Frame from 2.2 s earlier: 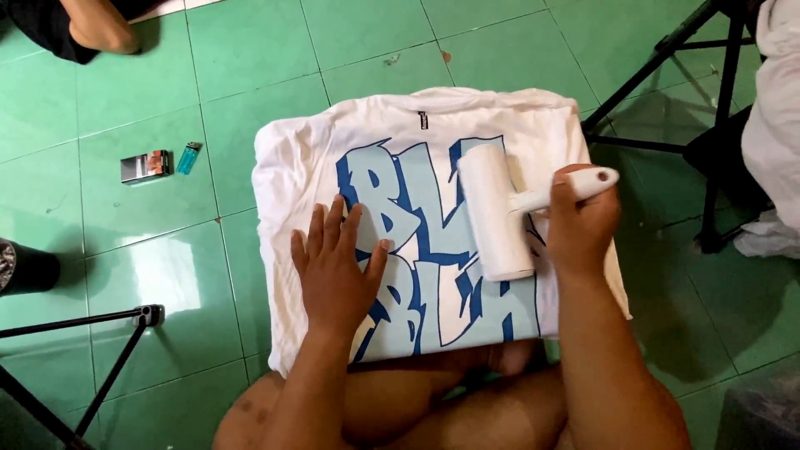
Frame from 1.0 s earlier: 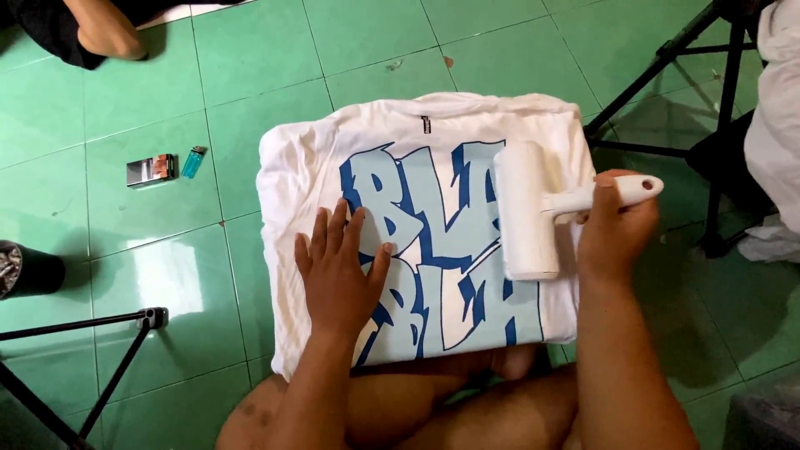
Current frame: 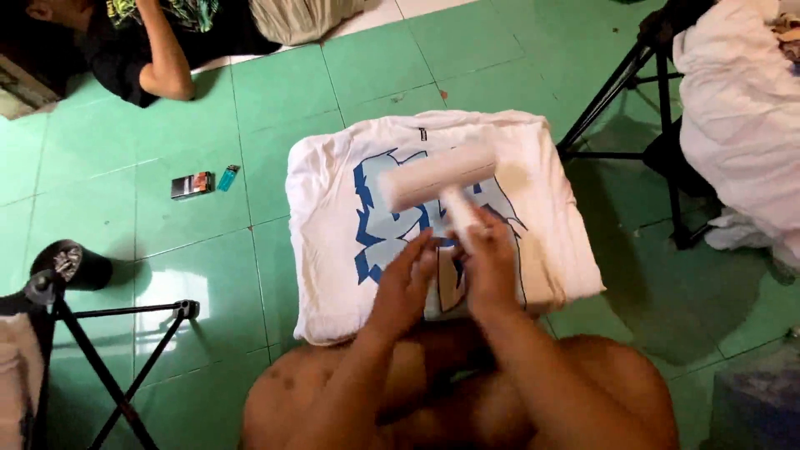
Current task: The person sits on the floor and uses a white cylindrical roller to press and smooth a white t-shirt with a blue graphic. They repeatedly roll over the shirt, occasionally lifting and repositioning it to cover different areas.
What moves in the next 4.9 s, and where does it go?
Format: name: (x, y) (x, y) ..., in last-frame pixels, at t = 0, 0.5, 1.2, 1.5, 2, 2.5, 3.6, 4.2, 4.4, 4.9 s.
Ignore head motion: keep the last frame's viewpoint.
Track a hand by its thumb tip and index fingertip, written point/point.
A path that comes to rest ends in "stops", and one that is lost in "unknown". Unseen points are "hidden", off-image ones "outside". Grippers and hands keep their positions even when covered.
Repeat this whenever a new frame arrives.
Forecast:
white lint roller: (444, 184) (364, 223) (372, 222) (421, 198) (387, 198) (344, 203) (349, 203) (357, 201) (324, 207) (371, 199)
left hand: (427, 253)/(433, 229) (360, 259)/(351, 249) (348, 222)/(344, 216) (393, 188)/(387, 188) (365, 181)/(358, 187) (316, 189)/(311, 195) (316, 189)/(313, 196) (331, 187)/(325, 192) (300, 195)/(295, 201) (342, 183)/(338, 190)

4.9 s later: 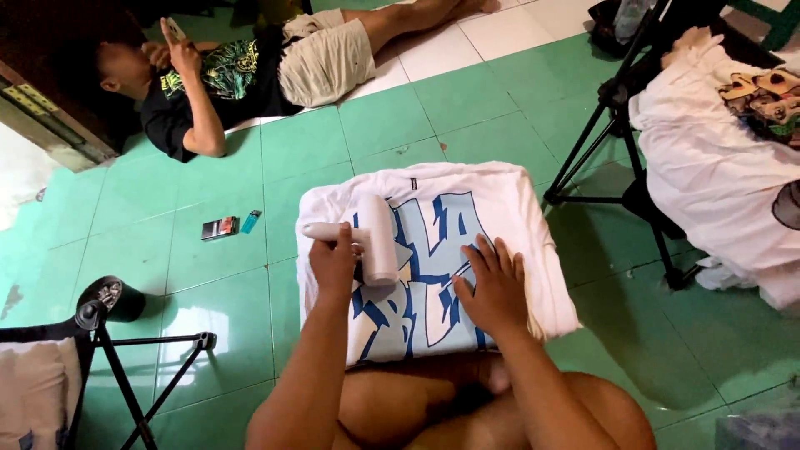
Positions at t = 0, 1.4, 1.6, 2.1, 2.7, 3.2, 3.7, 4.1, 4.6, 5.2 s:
white lint roller: (370, 239) (323, 238) (334, 240) (363, 243) (361, 246) (373, 262) (370, 275) (391, 284) (339, 289) (386, 288)
left hand: (344, 225)/(342, 231) (308, 229)/(303, 235) (314, 227)/(313, 234) (344, 229)/(341, 235) (335, 236)/(333, 241) (357, 251)/(349, 254) (342, 266)/(341, 266) (370, 270)/(366, 272) (315, 284)/(313, 282) (359, 281)/(356, 281)

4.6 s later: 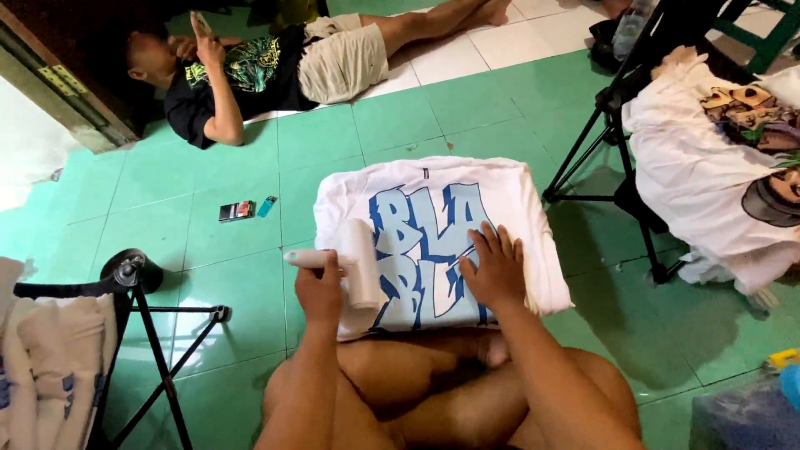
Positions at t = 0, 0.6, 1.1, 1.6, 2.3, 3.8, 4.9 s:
white lint roller: (354, 262) (397, 264) (363, 267) (406, 273) (407, 276) (431, 291) (384, 293)
left hand: (333, 256)/(330, 255) (373, 256)/(369, 257) (343, 258)/(339, 258) (367, 271)/(379, 269) (370, 273)/(379, 273) (412, 275)/(417, 292) (347, 283)/(354, 291)
right hand: (463, 257)/(471, 234) (463, 256)/(471, 233) (463, 257)/(471, 233) (464, 257)/(471, 233) (412, 238)/(406, 223) (469, 260)/(473, 236) (469, 261)/(474, 236)

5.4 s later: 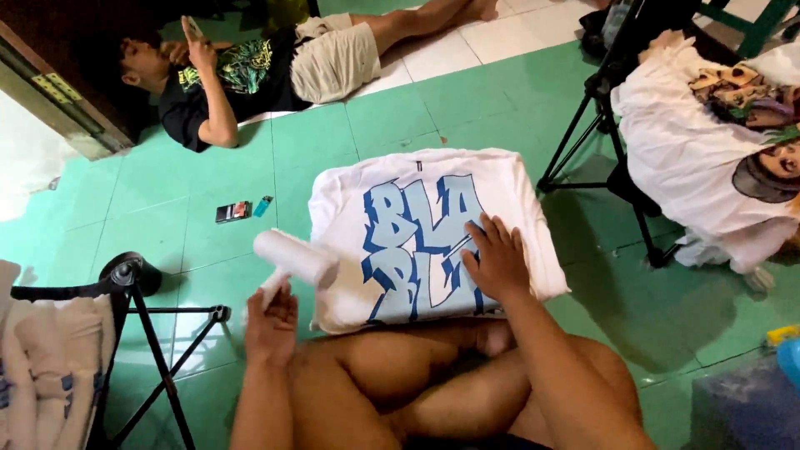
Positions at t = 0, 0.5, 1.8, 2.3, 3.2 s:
white lint roller: (294, 261) (403, 231) (470, 272) (476, 267) (504, 266)
left hand: (260, 289)/(271, 284) (366, 266)/(386, 257) (380, 263)/(372, 243) stops
right hand: (464, 250)/(467, 225) (435, 287)/(426, 277) (494, 254)/(486, 253) (509, 251)/(499, 250) (527, 248)/(522, 249)

